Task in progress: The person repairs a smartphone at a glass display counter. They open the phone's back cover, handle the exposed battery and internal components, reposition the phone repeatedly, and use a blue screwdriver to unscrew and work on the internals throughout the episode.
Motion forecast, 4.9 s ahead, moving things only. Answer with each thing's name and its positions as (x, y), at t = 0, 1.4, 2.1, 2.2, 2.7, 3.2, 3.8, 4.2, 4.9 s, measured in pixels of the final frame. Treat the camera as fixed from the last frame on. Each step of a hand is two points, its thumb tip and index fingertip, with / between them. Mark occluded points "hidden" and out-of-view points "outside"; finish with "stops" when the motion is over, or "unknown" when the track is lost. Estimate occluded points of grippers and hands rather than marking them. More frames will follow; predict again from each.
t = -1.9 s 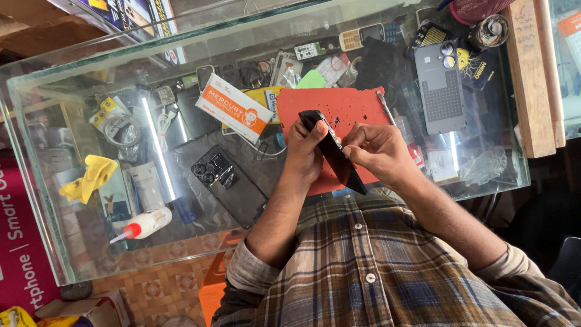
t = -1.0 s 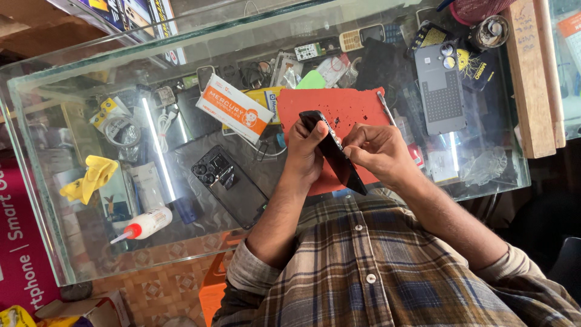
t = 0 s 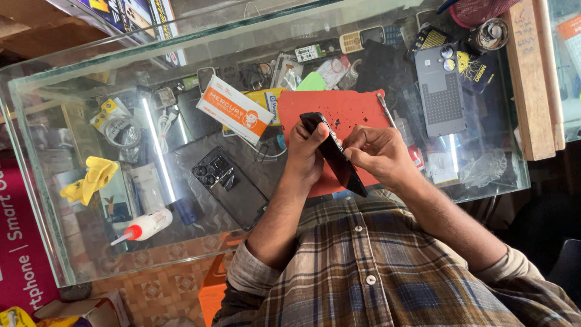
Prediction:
opened smartphone with exposed battery: (334, 154) (335, 146) (349, 163) (352, 163) (349, 165) (346, 165) (347, 152) (349, 154) (339, 169)
black phone midframe with camera cover: (231, 188) (231, 188) (231, 188) (231, 188) (231, 188) (243, 193) (273, 196) (284, 201) (274, 192)
thin metal pry tool: (388, 112) (388, 112) (424, 98) (424, 95) (426, 109) stops
left hand: (323, 126)/(322, 128) (315, 134)/(308, 111) (346, 179)/(296, 144) (352, 180)/(298, 143) (256, 159)/(205, 156) (233, 159)/(182, 156) (272, 165)/(241, 145) (289, 166)/(260, 144) (334, 161)/(324, 143)
right hand: (348, 153)/(351, 158) (349, 177)/(344, 167) (427, 113)/(434, 117) (428, 108)/(434, 114) (390, 136)/(396, 128) (354, 194)/(352, 142) (347, 178)/(345, 129) (347, 177)/(344, 129) (369, 164)/(362, 136)

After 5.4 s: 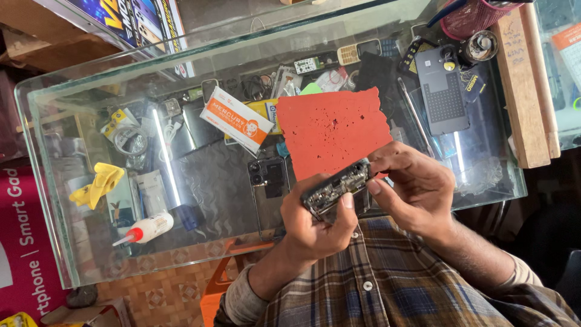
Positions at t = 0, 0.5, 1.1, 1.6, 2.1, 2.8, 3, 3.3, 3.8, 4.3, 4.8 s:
opened smartphone with exposed battery: (338, 188) (329, 194) (330, 203) (332, 203) (333, 206) (335, 207) (337, 208) (340, 204) (343, 208) (345, 207) (319, 165)
left hand: (347, 197)/(329, 175) (352, 201)/(325, 183) (356, 207)/(322, 190) (358, 207)/(323, 191) (360, 208)/(323, 193) (361, 207)/(324, 194) (361, 208)/(325, 197) (361, 208)/(327, 192) (364, 209)/(329, 197) (367, 208)/(331, 197) (305, 151)/(300, 146)
right hand: (373, 182)/(373, 171) (366, 193)/(369, 182) (368, 200)/(371, 194) (370, 199)/(371, 192) (371, 199)/(379, 196) (371, 200)/(379, 195) (372, 200)/(380, 195) (374, 198)/(379, 192) (374, 195)/(384, 189) (374, 192)/(389, 192) (333, 204)/(345, 135)

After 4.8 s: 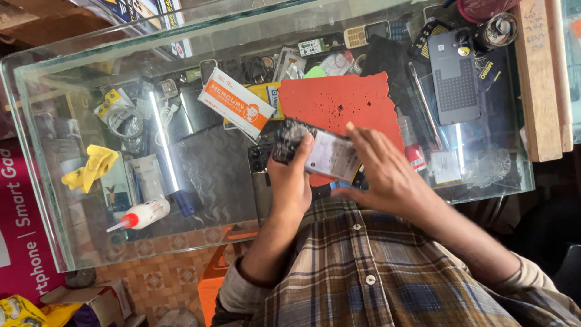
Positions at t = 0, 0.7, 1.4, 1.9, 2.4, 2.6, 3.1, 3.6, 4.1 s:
opened smartphone with exposed battery: (322, 153) (335, 138) (316, 127) stops
black phone midframe with camera cover: (261, 182) (267, 188) (300, 170) (341, 177) (325, 174) (323, 171) (331, 165) (326, 157) (330, 159)
left hand: (308, 138)/(303, 133) (262, 186)/(245, 177) (289, 175)/(278, 165) (297, 192)/(305, 179) (304, 188)/(310, 180) (303, 189)/(309, 179) (305, 183)/(311, 170) (309, 179)/(313, 166) (311, 177)/(315, 167)
right hand: (336, 193)/(351, 122) (368, 160)/(351, 110) (328, 206)/(330, 191) (368, 214)/(367, 183) (332, 178)/(332, 168) (333, 174)/(333, 166) (336, 154)/(339, 148) (345, 151)/(337, 147) (340, 155)/(339, 151)

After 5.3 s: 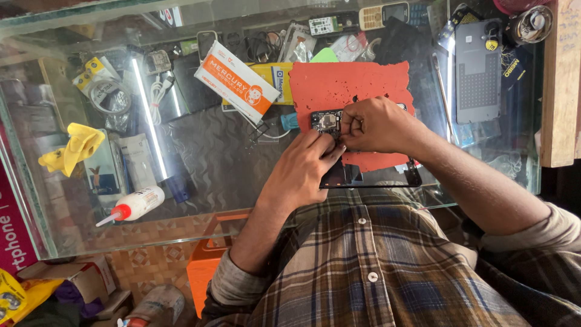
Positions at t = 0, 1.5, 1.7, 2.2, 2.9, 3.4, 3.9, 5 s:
opened smartphone with exposed battery: (337, 126) (337, 126) (337, 126) (337, 126) (373, 129) stops
black phone midframe with camera cover: (368, 170) (370, 167) (370, 166) (369, 167) (356, 129) stops
left hand: (333, 180)/(343, 146) (327, 180)/(342, 147) (325, 181)/(341, 147) (324, 183)/(340, 148) (328, 148)/(305, 116) (328, 158)/(320, 117) stops
right hand: (349, 141)/(351, 134) (342, 133)/(348, 130) (343, 135)/(349, 131) (343, 134)/(347, 128) (387, 162)/(397, 101) (390, 157)/(397, 100) (391, 155)/(387, 117) (373, 168)/(367, 138)

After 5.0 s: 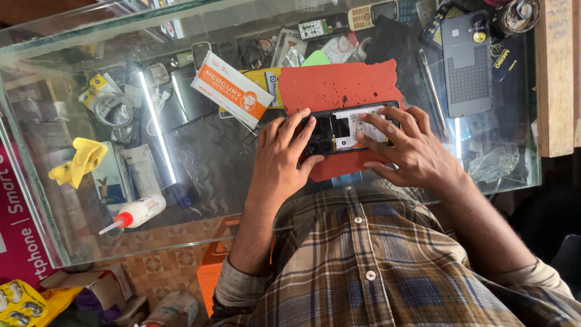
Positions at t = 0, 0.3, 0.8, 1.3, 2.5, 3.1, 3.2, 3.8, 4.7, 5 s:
left hand: (321, 160)/(313, 122) (321, 160)/(313, 121) (321, 158)/(313, 119) (320, 164)/(314, 119) (326, 165)/(314, 121) (331, 162)/(313, 120) (323, 163)/(313, 121) (323, 142)/(317, 123) (330, 139)/(339, 126) (321, 139)/(320, 116)
right hand: (367, 167)/(360, 137) (387, 154)/(396, 91) (393, 151)/(390, 98) (394, 150)/(393, 101) (384, 157)/(390, 97) (366, 151)/(393, 95) (371, 153)/(394, 93) (383, 133)/(370, 116) (370, 134)/(366, 128) (370, 129)/(369, 123)

